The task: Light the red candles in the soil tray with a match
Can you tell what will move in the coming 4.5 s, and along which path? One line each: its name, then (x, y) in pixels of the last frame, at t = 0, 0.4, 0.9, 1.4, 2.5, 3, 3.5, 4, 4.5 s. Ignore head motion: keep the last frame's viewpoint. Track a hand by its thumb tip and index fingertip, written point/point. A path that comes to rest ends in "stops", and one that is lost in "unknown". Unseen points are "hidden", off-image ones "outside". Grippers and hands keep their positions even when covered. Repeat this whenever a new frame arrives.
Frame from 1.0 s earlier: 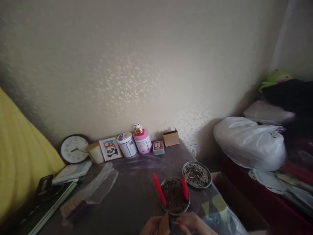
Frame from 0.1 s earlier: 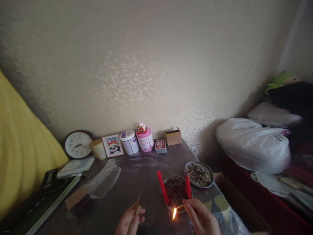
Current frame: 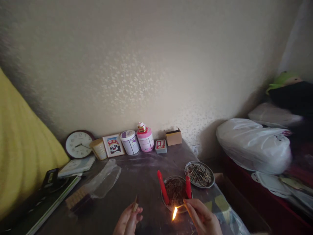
wooden match: (180, 206) (181, 206) (182, 204) (182, 205) (181, 201) (181, 199) (180, 199) stops
flat brown match striker: (135, 204) (127, 202) (126, 201) (126, 202) hidden hidden (126, 202) stops
left hand: (133, 209)/(134, 205) (120, 216)/(121, 208) (122, 210)/(124, 205) (122, 210)/(124, 206) unknown
right hand: (185, 205)/(182, 205) (187, 205)/(184, 203) (188, 201)/(186, 209) (186, 203)/(186, 208) (185, 197)/(185, 205) stops

